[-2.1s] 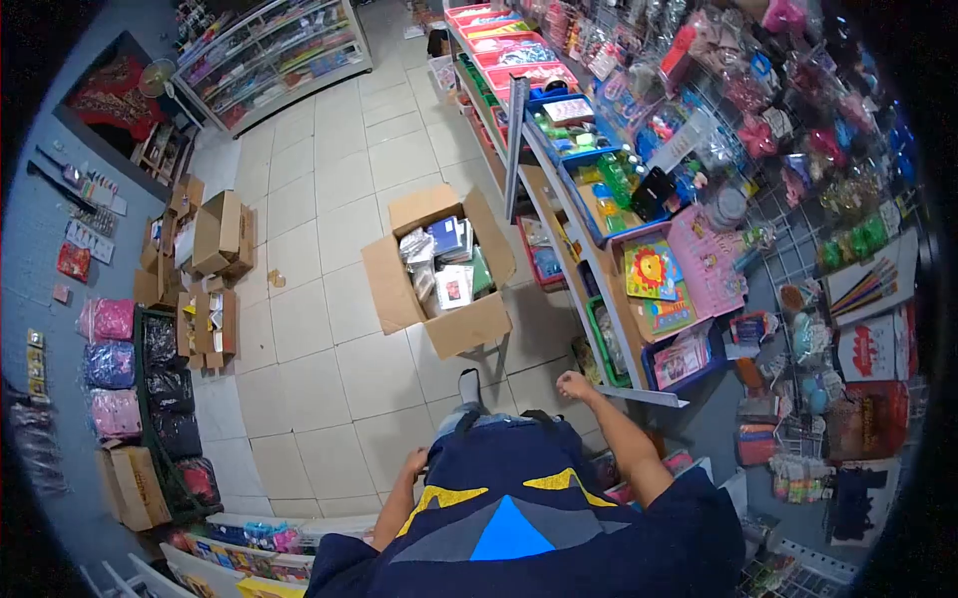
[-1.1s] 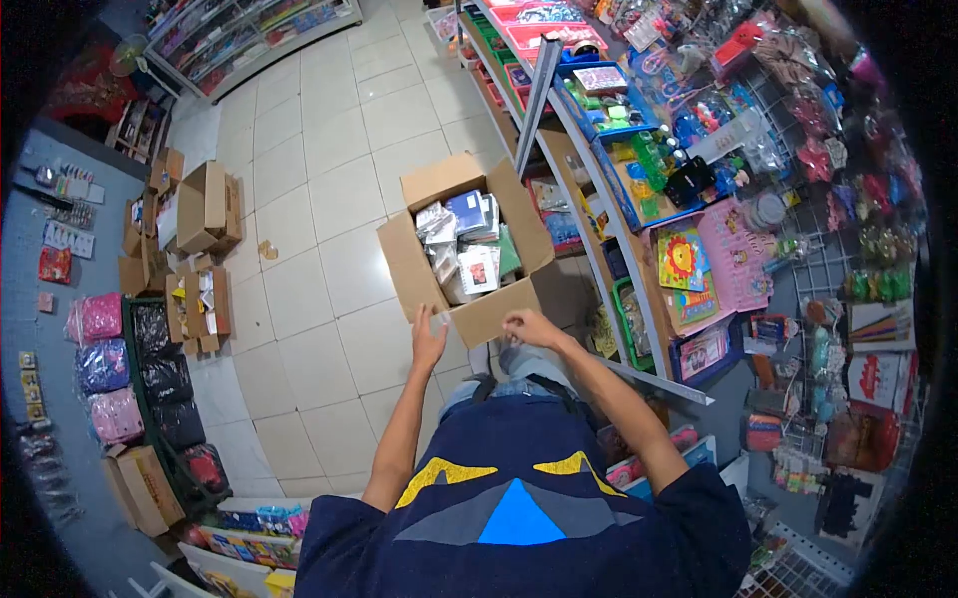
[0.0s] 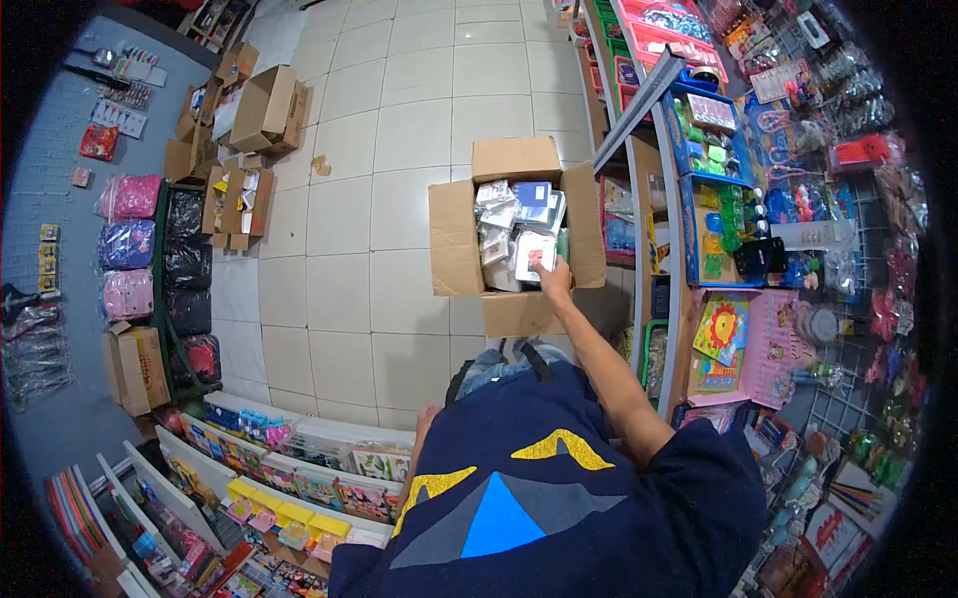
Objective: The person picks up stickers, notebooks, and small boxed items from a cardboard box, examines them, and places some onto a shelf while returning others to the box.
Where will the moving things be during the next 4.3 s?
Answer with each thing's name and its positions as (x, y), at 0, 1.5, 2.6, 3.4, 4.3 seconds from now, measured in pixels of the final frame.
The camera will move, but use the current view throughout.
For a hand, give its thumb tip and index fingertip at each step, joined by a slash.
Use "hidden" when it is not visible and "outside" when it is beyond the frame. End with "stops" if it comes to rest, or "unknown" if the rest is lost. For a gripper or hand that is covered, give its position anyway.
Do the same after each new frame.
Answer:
white notepad with red picture: (534, 256) (483, 323) (556, 421) (563, 546) (573, 530)
left hand: (437, 404)/(437, 408) (475, 333)/(474, 314) (544, 415)/(545, 413) (570, 458)/(565, 449) (467, 402)/(461, 391)
right hand: (532, 263)/(546, 258) (492, 328)/(495, 303) (565, 428)/(577, 422) (561, 546)/(558, 543) (573, 530)/(571, 524)

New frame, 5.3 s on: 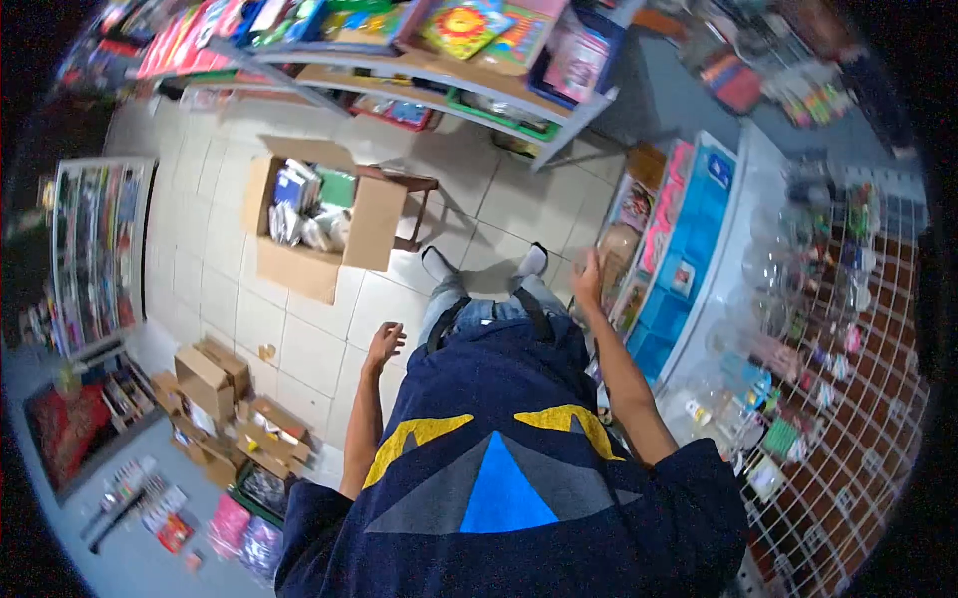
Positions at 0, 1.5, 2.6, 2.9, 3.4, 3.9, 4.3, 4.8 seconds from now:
green spiral notebook: (335, 187) (327, 191) (313, 241) (348, 243) (446, 224) (565, 260) (577, 227) (558, 220)
green spiral notebook: hidden hidden (311, 247) (327, 228) (502, 248) (575, 265) (634, 298) (672, 314)
left hand: (400, 325)/(399, 326) (375, 379)/(380, 380) (315, 264)/(308, 242) (335, 243)/(341, 228) (432, 220)/(445, 221) (564, 253)/(567, 257) (572, 223)/(573, 223) (556, 228)/(554, 219)
right hand: (574, 263)/(585, 249) (330, 198)/(346, 185) (309, 217)/(316, 223) (353, 242)/(364, 217) (521, 251)/(524, 240) (575, 272)/(580, 268) (631, 309)/(636, 306) (673, 322)/(671, 324)

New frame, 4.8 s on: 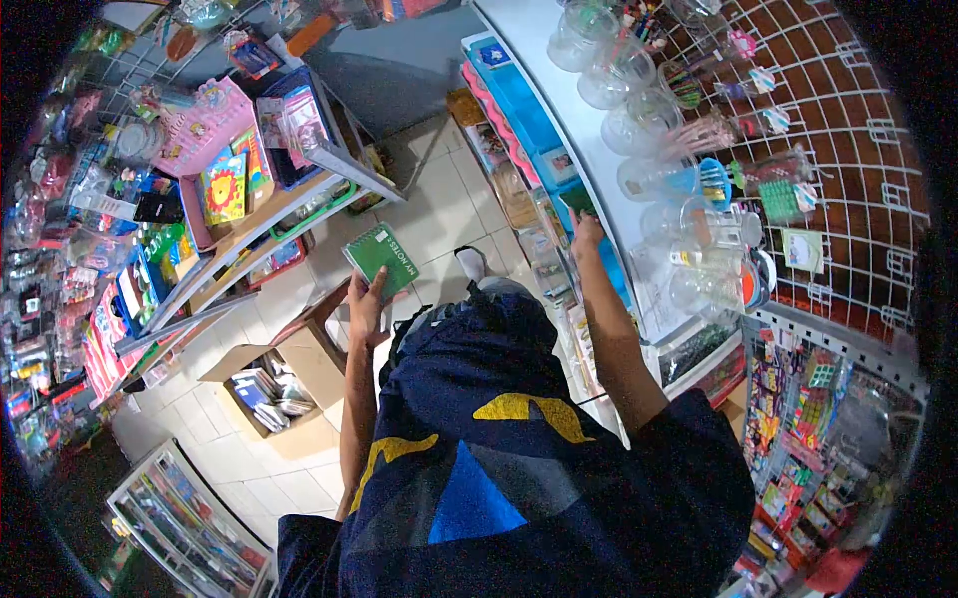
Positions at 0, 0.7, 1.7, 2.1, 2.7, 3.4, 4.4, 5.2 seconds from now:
green spiral notebook: (380, 262) (416, 242) (580, 209) (578, 201) (579, 203) (579, 203) hidden hidden
left hand: (383, 271)/(380, 262) (417, 252)/(415, 242) (405, 298)/(408, 301) (410, 326)/(412, 328) (414, 336)/(405, 334) (419, 447)/(423, 446) (422, 465)/(428, 460) (445, 463)/(452, 457)
right hand: (584, 210)/(588, 211) (552, 208)/(565, 203) (569, 237)/(583, 218) (566, 221)/(582, 221) (554, 209)/(556, 204) (434, 282)/(438, 282) (297, 409)/(287, 409) (290, 418)/(278, 405)

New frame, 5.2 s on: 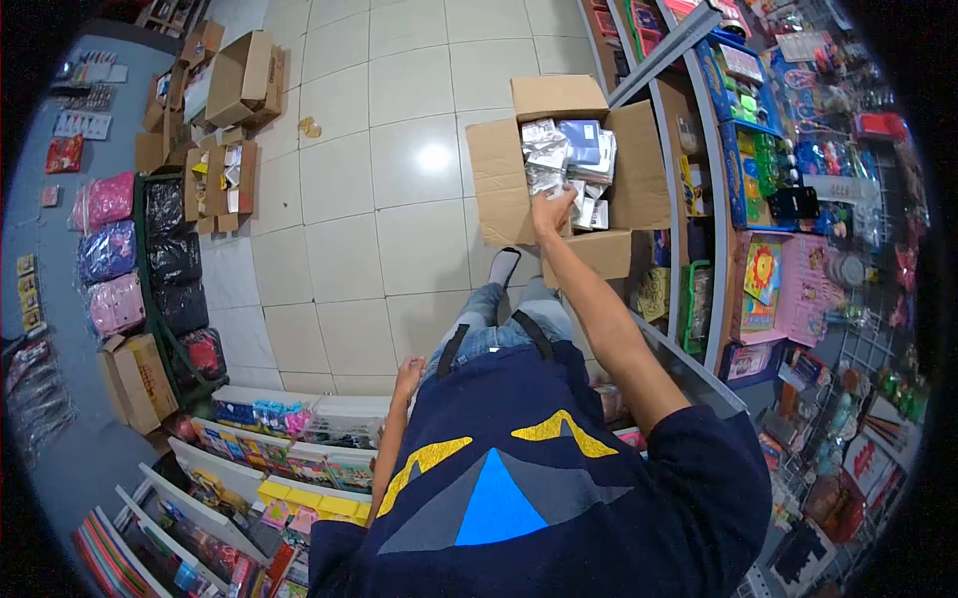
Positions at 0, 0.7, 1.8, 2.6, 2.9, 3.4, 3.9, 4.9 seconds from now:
wrapped white card pack with green print: hidden hidden hidden hidden hidden hidden (585, 214) (621, 318)
wrapped white card pack with ring: hidden (551, 203) (563, 209) (622, 203) (578, 182) (553, 172) (605, 225) (645, 386)
left hand: (423, 357)/(423, 357) (414, 331)/(412, 332) (432, 294)/(430, 295) (418, 320)/(419, 318) (417, 313)/(417, 312) (407, 350)/(408, 350) (438, 263)/(434, 254) (622, 309)/(620, 308)
right hand: (545, 192)/(566, 187) (560, 210)/(580, 206) (581, 216)/(590, 205) (632, 210)/(634, 199) (586, 183)/(583, 186) (560, 168)/(567, 173) (610, 220)/(612, 212) (648, 396)/(648, 382)

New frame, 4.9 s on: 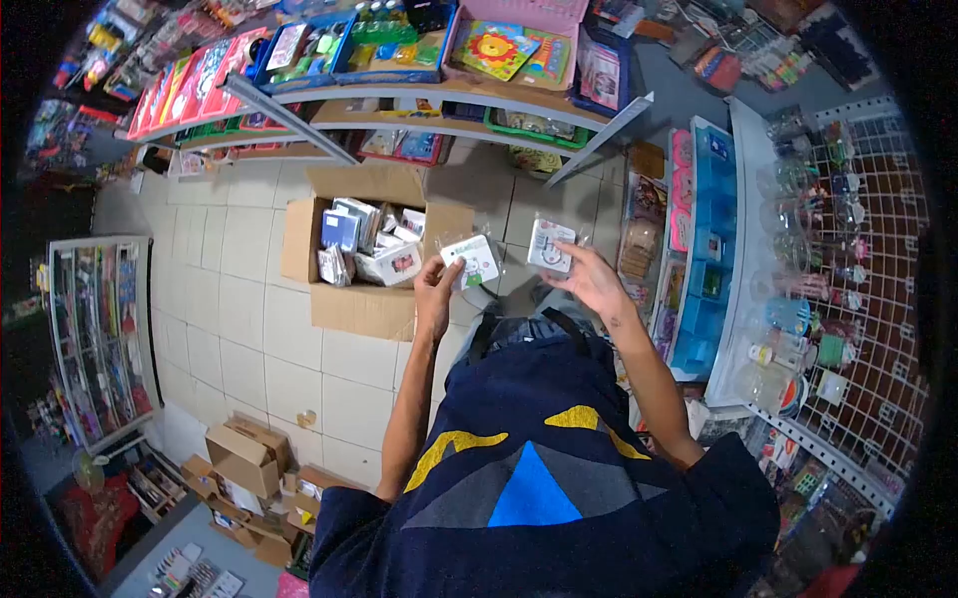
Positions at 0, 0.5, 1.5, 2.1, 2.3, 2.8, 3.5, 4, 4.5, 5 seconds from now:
wrapped white card pack with green print: (470, 262) (550, 247) (686, 215) (714, 193) (713, 188) (707, 188) (717, 179) (710, 175) (714, 172) (725, 166)
wrapped white card pack with ring: (552, 247) (593, 258) (709, 214) (718, 194) (717, 190) (711, 190) (718, 177) (712, 174) (715, 171) (725, 164)
left hand: (458, 261)/(460, 260) (534, 243)/(536, 243) (675, 212)/(669, 207) (701, 190)/(695, 185) (700, 186)/(695, 182) (699, 188)/(685, 184) (571, 210)/(555, 211) (554, 279)/(547, 272) (574, 265)/(564, 268) (570, 271)/(560, 277)
right hand: (562, 248)/(552, 240) (598, 264)/(597, 244) (716, 189)/(706, 173) (705, 204)/(701, 195) (705, 200)/(703, 195) (703, 206)/(698, 199) (716, 181)/(713, 183) (708, 175)/(707, 177) (702, 172)/(704, 173) (689, 167)/(695, 160)

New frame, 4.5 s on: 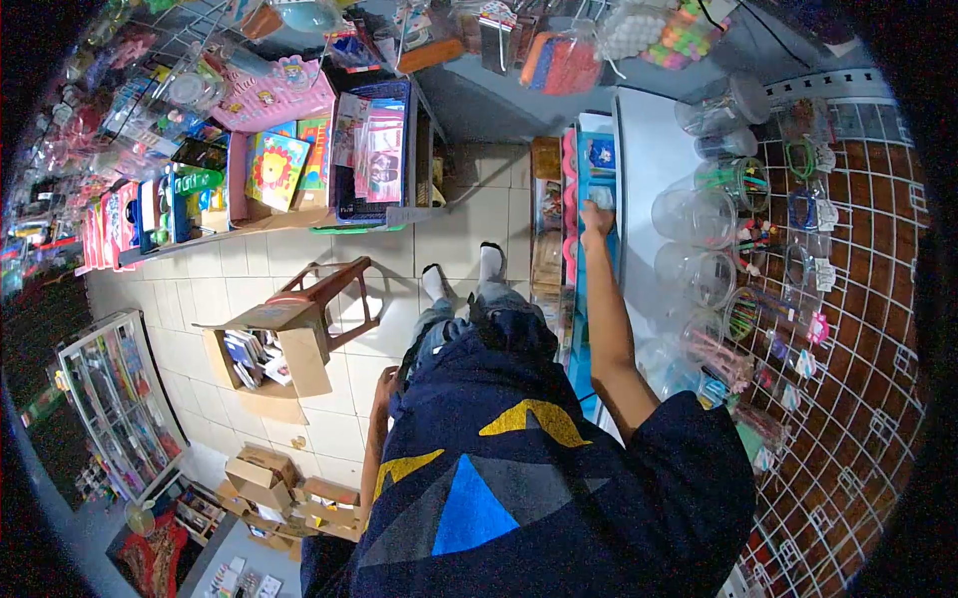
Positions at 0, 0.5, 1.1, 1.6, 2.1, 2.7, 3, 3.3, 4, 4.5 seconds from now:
wrapped white card pack with ring: hidden hidden hidden (245, 373) (245, 373) (245, 380) (240, 387) (255, 439) (278, 431) (275, 431)
wrapped white card pack with ring: hidden hidden hidden hidden hidden hidden (242, 384) (256, 435) (274, 415) (289, 411)
left hand: (400, 368)/(401, 365) (399, 373)/(400, 372) (377, 414)/(381, 412) (392, 446)/(398, 444) (402, 451)/(409, 446) (429, 449)/(435, 442) (372, 469)/(379, 460) (270, 470)/(273, 456) (282, 442)/(282, 432) (278, 440)/(273, 426)
right hand: (586, 198)/(592, 196) (539, 220)/(548, 207) (493, 305)/(496, 308) (346, 333)/(349, 326) (253, 386)/(262, 382) (239, 377)/(247, 374) (241, 381)/(244, 378) (249, 433)/(250, 421) (277, 417)/(275, 404) (281, 404)/(282, 399)

